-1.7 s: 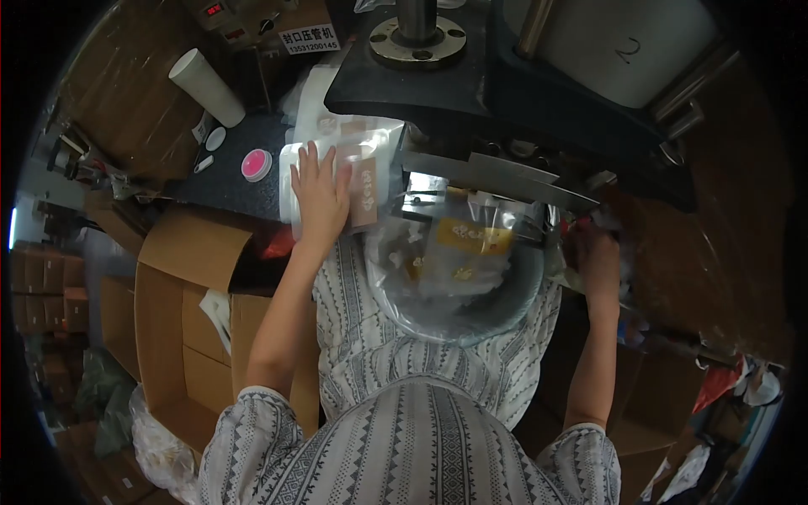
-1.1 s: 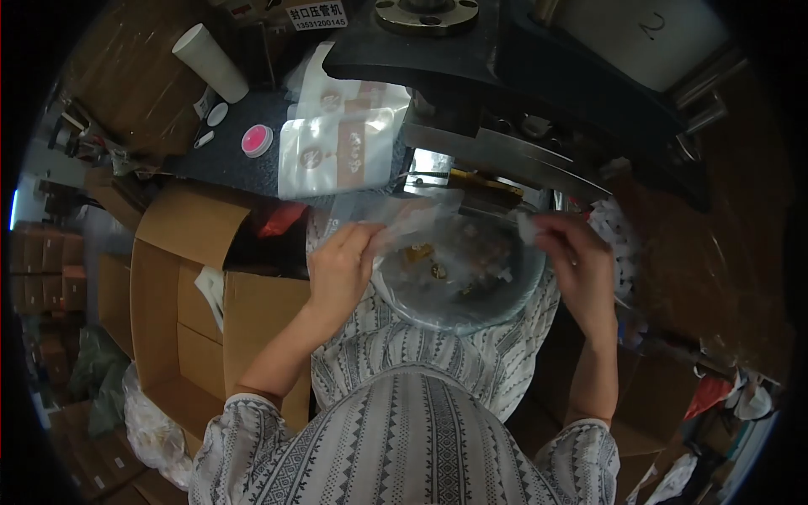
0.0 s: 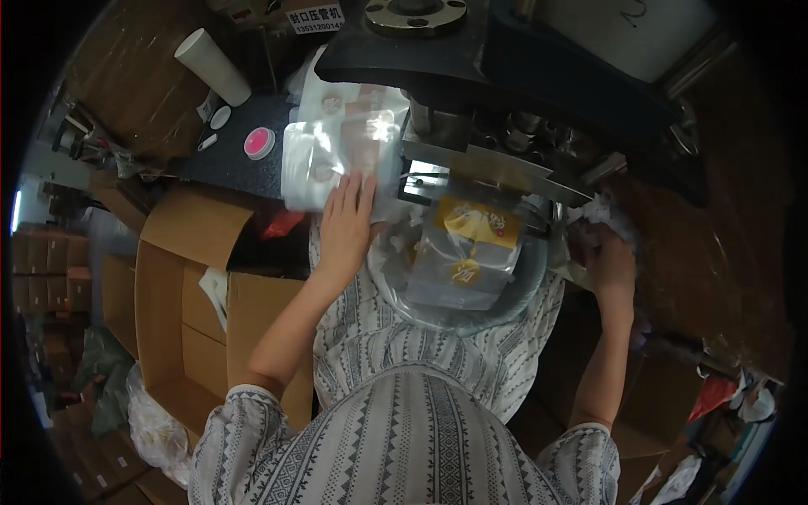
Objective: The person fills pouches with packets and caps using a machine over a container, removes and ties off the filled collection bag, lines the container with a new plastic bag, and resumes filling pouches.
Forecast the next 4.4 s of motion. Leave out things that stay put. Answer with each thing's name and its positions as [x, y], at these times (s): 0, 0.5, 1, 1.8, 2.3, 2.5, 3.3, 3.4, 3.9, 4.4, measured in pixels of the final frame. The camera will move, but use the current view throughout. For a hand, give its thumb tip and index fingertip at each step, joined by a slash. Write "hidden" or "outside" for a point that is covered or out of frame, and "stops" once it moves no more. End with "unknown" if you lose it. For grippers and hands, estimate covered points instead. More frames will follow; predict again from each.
clear pouch with yellow label: [341, 174] [338, 189] [402, 239] [471, 241] hidden hidden hidden hidden hidden hidden
clear pouch with yellow label: hidden hidden [336, 169] [337, 183] [430, 252] [466, 258] [473, 242] [473, 242] hidden hidden
clear pouch with yellow label: hidden hidden hidden hidden hidden [335, 158] [339, 212] [346, 221] [439, 266] [467, 248]
white plastic spout: hidden hidden hidden hidden [469, 228] [489, 187] hidden hidden hidden hidden
left hand: [379, 213]/[372, 177] [365, 211]/[363, 193] [412, 272]/[410, 266] [366, 206]/[356, 188] [422, 264]/[421, 255] [466, 229]/[461, 238] [346, 220]/[343, 218] [351, 226]/[348, 222] [429, 270]/[429, 264] [442, 193]/[439, 189]
right hand: [586, 243]/[587, 227] [469, 246]/[463, 218] [461, 266]/[454, 239] [585, 228]/[588, 224] [466, 243]/[468, 218] [526, 234]/[536, 210] [584, 245]/[581, 238] [587, 246]/[586, 236] [482, 268]/[477, 242] [590, 223]/[598, 211]

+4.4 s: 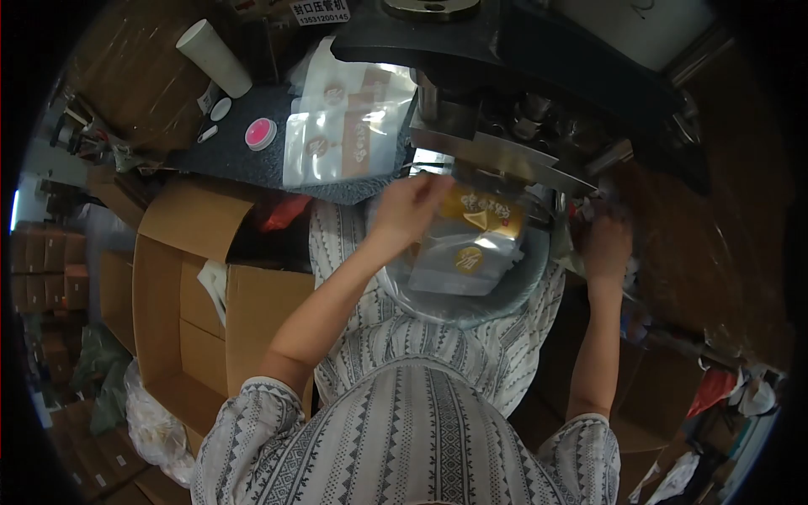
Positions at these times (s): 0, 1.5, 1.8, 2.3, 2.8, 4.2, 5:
clear pouch with yellow label: hidden [342, 146] [347, 180] [391, 219] [473, 251] hidden hidden
clear pouch with yellow label: hidden hidden hidden hidden [342, 147] [473, 241] hidden
clear pouch with yellow label: hidden hidden hidden hidden hidden [339, 148] [406, 219]
white plastic spout: hidden hidden hidden [504, 228] [499, 180] hidden hidden
left hand: [447, 182]/[443, 179] [439, 179]/[435, 175] [371, 209]/[364, 175] [381, 234]/[388, 224] [471, 233]/[468, 236] [455, 193]/[454, 197] [393, 234]/[393, 228]
right hand: [592, 215]/[600, 203] [586, 221]/[592, 212] [588, 232]/[590, 220] [509, 241]/[512, 219] [538, 239]/[546, 208] [586, 215]/[598, 194] [522, 250]/[529, 229]

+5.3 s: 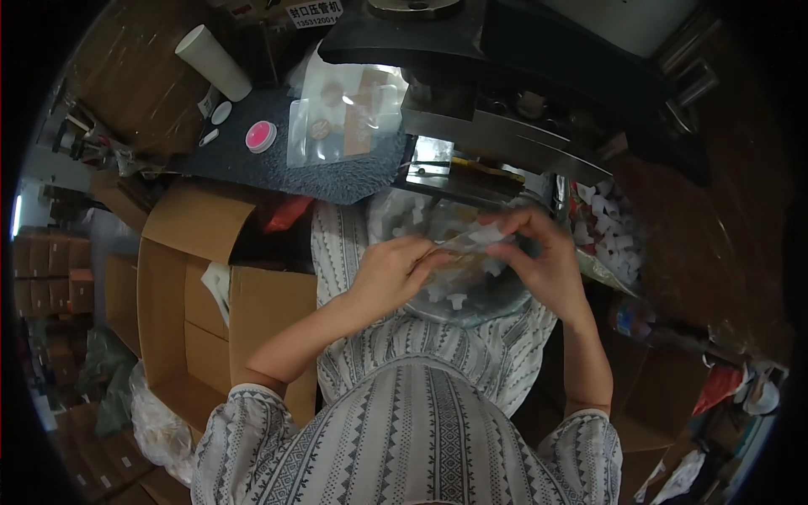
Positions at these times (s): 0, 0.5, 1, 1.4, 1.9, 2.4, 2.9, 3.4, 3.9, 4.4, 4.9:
clear pouch with yellow label: [452, 246] [462, 263] [470, 268] [474, 240] [474, 242] hidden hidden hidden hidden hidden hidden
clear pouch with yellow label: [341, 130] [341, 130] [341, 130] [341, 130] [341, 175] [451, 242] [473, 232] [473, 232] hidden hidden hidden
clear pouch with yellow label: hidden hidden hidden hidden hidden hidden [355, 103] [341, 147] [345, 190] [447, 239] [469, 246]
white plastic spout: [489, 234] [500, 213] [516, 213] hidden hidden hidden hidden hidden hidden hidden hidden
white plastic spout: hidden hidden hidden hidden [580, 220] [491, 224] hidden hidden hidden hidden hidden
white plastic spout: hidden hidden hidden hidden hidden hidden hidden hidden hidden [482, 229] [506, 227]
left hand: [436, 263]/[434, 260] [466, 252]/[465, 246] [478, 253]/[475, 252] [477, 195]/[477, 203] [345, 198]/[344, 189] [438, 257]/[439, 247] [415, 154]/[420, 167] [367, 129]/[345, 105] [344, 215]/[346, 204] [428, 256]/[430, 250] [458, 258]/[451, 255]
right hand: [494, 249]/[504, 235] [513, 227]/[519, 210] [519, 210]/[521, 198] [557, 224]/[563, 207] [573, 228]/[576, 212] [485, 246]/[485, 215] [607, 248]/[615, 228] [588, 225]/[591, 221] [585, 232]/[587, 220] [490, 241]/[490, 223] [509, 227]/[507, 212]

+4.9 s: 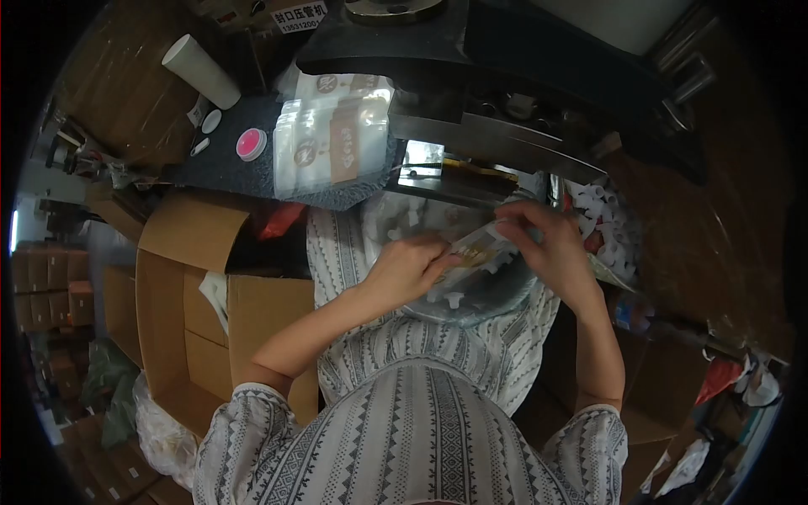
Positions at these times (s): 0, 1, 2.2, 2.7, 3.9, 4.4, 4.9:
clear pouch with yellow label: hidden [328, 156] [454, 259] [469, 226] hidden hidden hidden
clear pouch with yellow label: hidden hidden [329, 148] [333, 155] [461, 260] [467, 233] hidden
clear pouch with yellow label: hidden hidden hidden hidden [329, 149] [329, 149] [355, 226]
white plastic spout: [500, 229] [488, 179] hidden hidden hidden hidden hidden
left hand: [452, 261]/[446, 258] [462, 227]/[461, 241] [451, 236]/[451, 229] [374, 191]/[357, 158] [445, 259]/[445, 251] [402, 166]/[386, 143] [354, 233]/[354, 222]
right hand: [503, 229]/[500, 214] [529, 219]/[533, 197] [511, 221]/[512, 196] [588, 223]/[591, 201] [494, 239]/[492, 205] [580, 198]/[577, 186] [489, 230]/[478, 199]

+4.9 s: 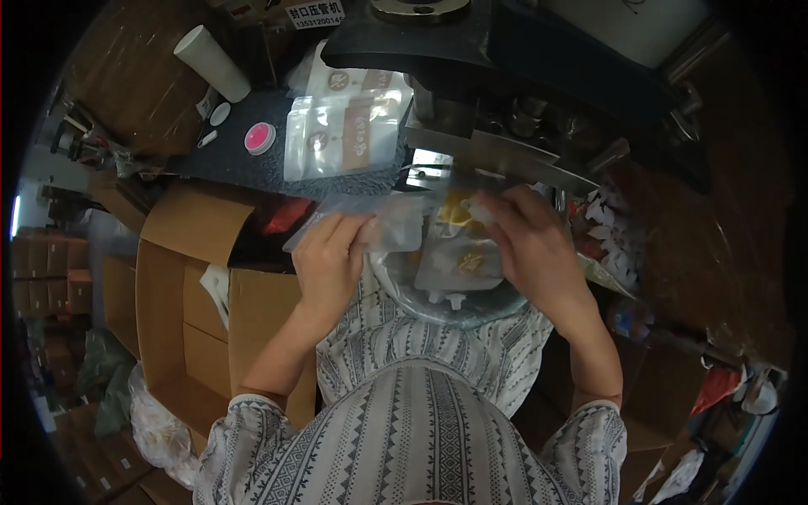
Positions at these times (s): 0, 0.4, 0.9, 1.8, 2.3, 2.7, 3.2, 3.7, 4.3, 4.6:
clear pouch with yellow label: [364, 222] [453, 261] [473, 233] hidden hidden hidden hidden hidden hidden hidden
clear pouch with yellow label: [341, 141] [341, 141] [341, 145] [467, 259] [473, 231] [473, 231] hidden hidden hidden hidden
clear pouch with yellow label: hidden hidden hidden [344, 144] [343, 150] [383, 216] [472, 238] stops
clear pouch with yellow label: hidden hidden hidden hidden hidden [344, 133] [344, 133] [344, 133] [344, 133] [338, 171]
white plastic spout: hidden hidden hidden hidden hidden hidden [528, 227] [512, 240] hidden hidden
left hand: [362, 229]/[363, 219] [441, 249]/[441, 243] [391, 182]/[367, 140] [466, 238]/[465, 234] [385, 171]/[359, 138] [374, 229]/[371, 220] [455, 243]/[449, 239] [448, 253]/[449, 245] [447, 187]/[432, 182] [357, 194]/[350, 177]
right hand: [497, 231]/[487, 200] [509, 229]/[504, 196] [594, 232]/[595, 220] [520, 219]/[533, 197] [591, 223]/[591, 209] [477, 230]/[478, 204] [531, 238]/[533, 217] [507, 255]/[508, 233] [583, 198]/[587, 187] [591, 222]/[595, 202]

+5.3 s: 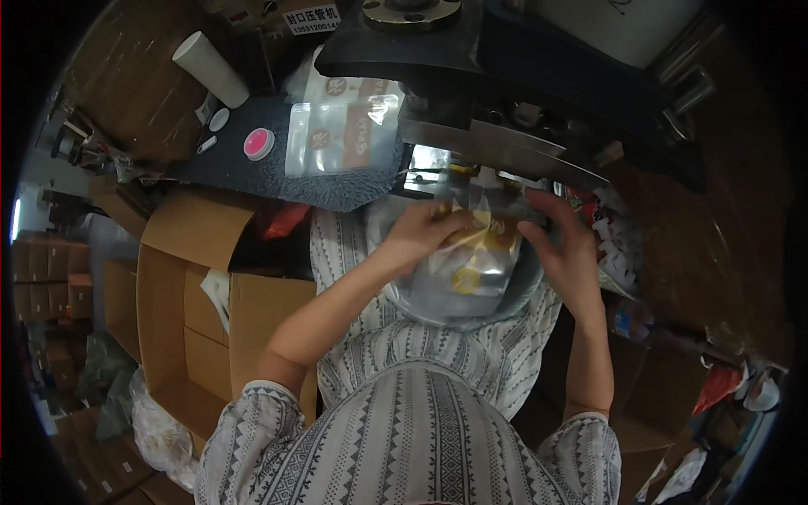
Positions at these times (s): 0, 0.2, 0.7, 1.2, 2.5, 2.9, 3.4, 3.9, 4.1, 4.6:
clear pouch with yellow label: [471, 255] [473, 249] [475, 238] hidden hidden hidden hidden hidden hidden hidden
clear pouch with yellow label: [341, 139] [341, 139] [347, 202] [455, 265] hidden hidden hidden hidden hidden hidden
clear pouch with yellow label: hidden hidden hidden hidden [337, 171] [340, 194] [389, 221] [456, 252] [472, 250] [469, 244]
clear pouch with yellow label: hidden hidden hidden hidden hidden hidden [332, 176] [332, 176] [332, 176] [314, 180]
white plastic spout: hidden hidden [535, 227] [487, 201] hidden hidden hidden hidden hidden hidden
white plastic spout: hidden hidden hidden hidden hidden hidden [571, 219] [490, 225] hidden hidden
left hand: [467, 217]/[466, 223] [466, 203]/[463, 211] [343, 216]/[343, 210] [452, 245]/[446, 248] [355, 122]/[340, 102] [358, 220]/[357, 189] [375, 237]/[377, 226] [439, 263]/[440, 258] [466, 215]/[468, 226] [362, 217]/[348, 177]
right hand: [522, 228]/[530, 203] [588, 234]/[594, 214] [544, 236]/[546, 218] [505, 223]/[506, 194] [519, 305]/[512, 289] [578, 231]/[579, 225] [562, 227]/[569, 214] [481, 242]/[490, 207] [533, 233]/[545, 198] [584, 218]/[586, 210]

